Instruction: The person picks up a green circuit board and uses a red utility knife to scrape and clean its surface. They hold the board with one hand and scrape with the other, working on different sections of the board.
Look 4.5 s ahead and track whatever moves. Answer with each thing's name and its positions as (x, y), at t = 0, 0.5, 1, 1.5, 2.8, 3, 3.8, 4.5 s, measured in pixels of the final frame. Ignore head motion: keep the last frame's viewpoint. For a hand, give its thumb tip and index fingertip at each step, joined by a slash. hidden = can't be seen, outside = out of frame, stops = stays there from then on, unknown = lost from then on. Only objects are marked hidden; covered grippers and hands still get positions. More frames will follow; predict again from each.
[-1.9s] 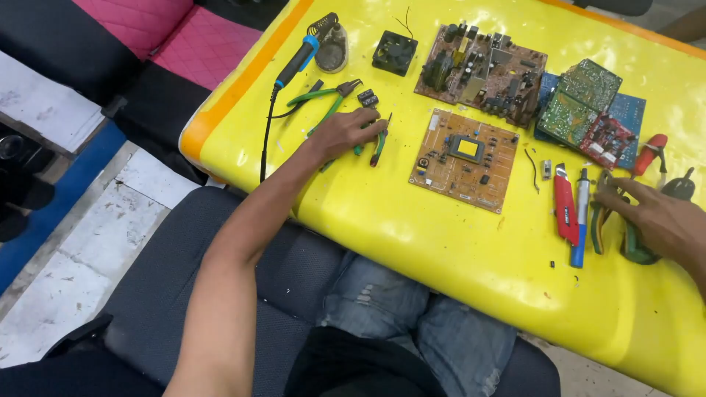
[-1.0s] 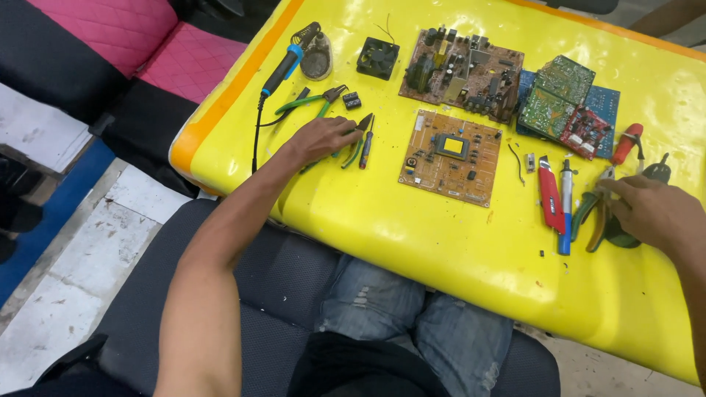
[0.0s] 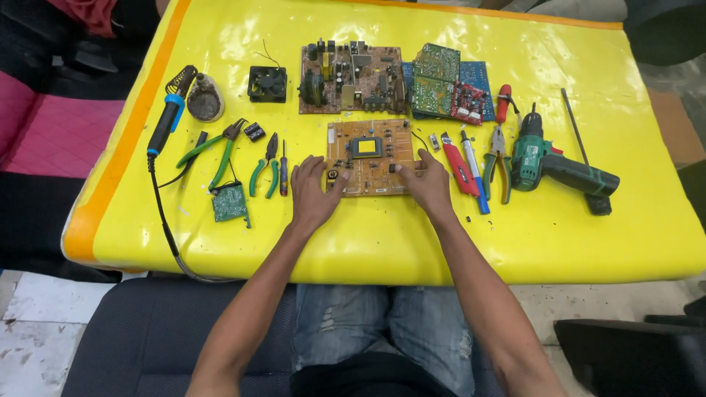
green circuit board: (435, 79) (435, 79) (434, 76) (437, 75) (478, 70) (464, 82) (391, 116) (367, 119)
orange circuit board with yellow transformer: (371, 158) (368, 141) (357, 140) (353, 141) (428, 93) (433, 83) (442, 92) (442, 92)
left hand: (348, 174)/(327, 166) (336, 140)/(335, 138) (319, 144)/(324, 141) (318, 147)/(322, 146) (410, 82)/(412, 103) (429, 72)/(418, 70) (348, 106)/(359, 110) (338, 117)/(349, 103)
right hand: (398, 170)/(421, 153) (402, 150)/(412, 128) (439, 100)/(429, 115) (440, 97)/(436, 101) (481, 114)/(477, 115) (476, 124)/(473, 126) (401, 152)/(407, 140) (385, 150)/(386, 132)

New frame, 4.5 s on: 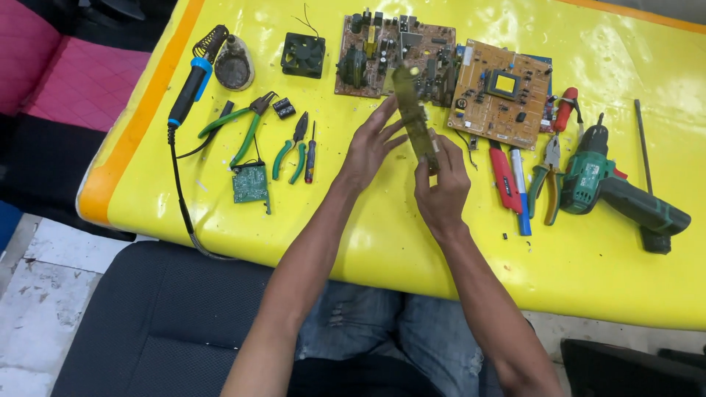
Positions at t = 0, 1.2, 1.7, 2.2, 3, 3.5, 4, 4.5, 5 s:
green circuit board: (415, 119) (399, 144) (394, 153) (395, 150) (399, 163) (397, 163) (403, 164) stops
red utility knife: (504, 176) (504, 176) (504, 176) (504, 176) (504, 176) (504, 176) (504, 176) (498, 166) (443, 170)
small blue and red screwdriver: (311, 154) (311, 154) (311, 154) (319, 145) (370, 149) (379, 154) (380, 146) (380, 149) (370, 147)
left hand: (381, 110)/(394, 93) (393, 145)/(379, 123) (345, 146)/(335, 135) (315, 160)/(305, 159) (368, 160)/(361, 150) (388, 161)/(382, 146) (378, 151)/(376, 142) stops
right hand: (428, 154)/(433, 135) (423, 157)/(429, 148) (414, 162)/(428, 155) (412, 174)/(432, 153) (434, 153)/(433, 132) (408, 149)/(402, 144) (475, 163)/(479, 154) (491, 188)/(502, 164) (444, 197)/(452, 171)

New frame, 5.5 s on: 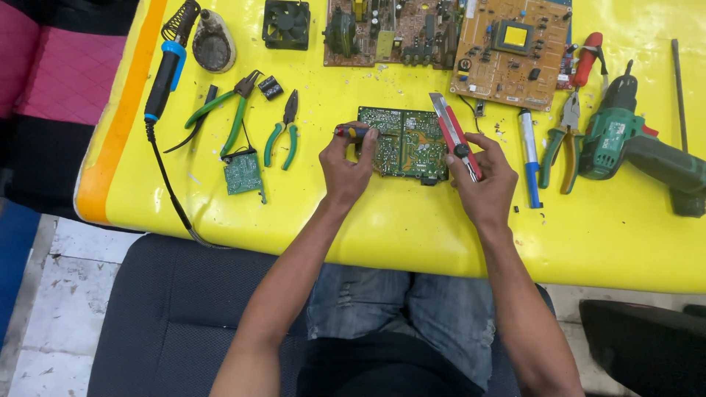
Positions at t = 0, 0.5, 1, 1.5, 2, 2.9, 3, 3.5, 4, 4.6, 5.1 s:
green circuit board: (402, 143) (402, 143) (402, 142) (397, 116) (394, 103) (389, 100) stops
red utility knife: (457, 138) (482, 150) (472, 140) (460, 113) (455, 102) (456, 109) (458, 110) (451, 112) (441, 115) stops
small blue and red screwdriver: (361, 132) (362, 135) (361, 134) (350, 113) (348, 98) (348, 101) (347, 101) (353, 101) (356, 105) stops
left hand: (375, 135)/(369, 131) (378, 136)/(370, 133) (376, 134)/(369, 131) (364, 114)/(358, 107) (359, 97)/(355, 92) (357, 100)/(354, 93) (355, 99)/(352, 92) (361, 101)/(359, 95) (369, 104)/(361, 98) stops
right hand: (450, 159)/(466, 135) (475, 153)/(497, 138) (481, 138)/(464, 125) (466, 110)/(464, 95) (451, 108)/(456, 83) (439, 100)/(445, 81) (439, 99)/(439, 81) (432, 98)/(433, 85) (422, 103)/(421, 89) stops

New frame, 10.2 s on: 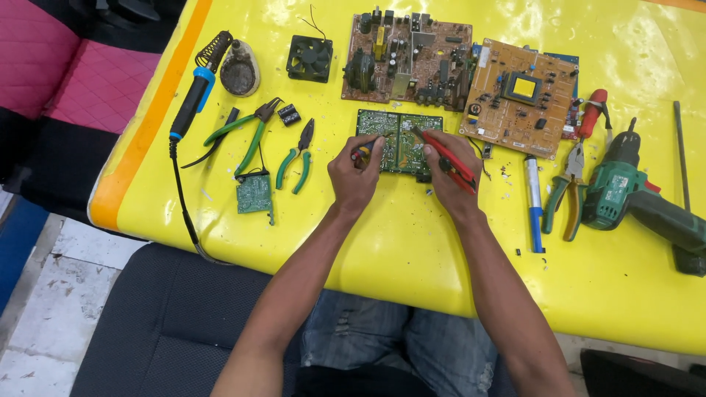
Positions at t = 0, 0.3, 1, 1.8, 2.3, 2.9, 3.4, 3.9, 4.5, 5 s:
red utility knife: (447, 158) (452, 158) (448, 160) (444, 162) (448, 162) (456, 165) (456, 166) (460, 167) (457, 168) (454, 153)
small blue and red screwdriver: (367, 148) (356, 142) (358, 144) (354, 141) (358, 144) stops
left hand: (384, 144)/(377, 141) (364, 136)/(362, 138) (368, 138)/(366, 138) (364, 135)/(361, 134) (372, 139)/(369, 138) stops
right hand: (427, 146)/(427, 131) (436, 143)/(435, 126) (432, 147)/(429, 132) (427, 147)/(428, 131) (431, 147)/(430, 135) (436, 149)/(432, 139) (436, 151)/(431, 142) (439, 152)/(433, 144) (439, 153)/(435, 143) (437, 138)/(436, 125)

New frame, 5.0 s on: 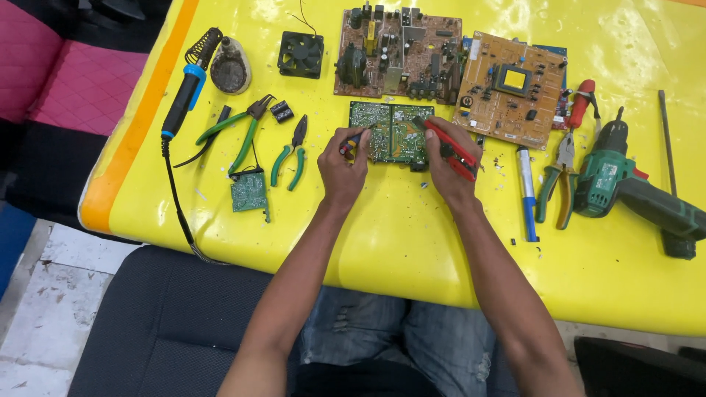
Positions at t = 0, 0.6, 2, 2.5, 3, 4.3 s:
red utility knife: (448, 146) (429, 142) (419, 154) (424, 156) (426, 155) (435, 150)
right hand: (431, 131)/(430, 118) (413, 129)/(413, 117) (394, 141)/(395, 128) (400, 143)/(400, 131) (405, 139)/(404, 128) (413, 136)/(417, 119)

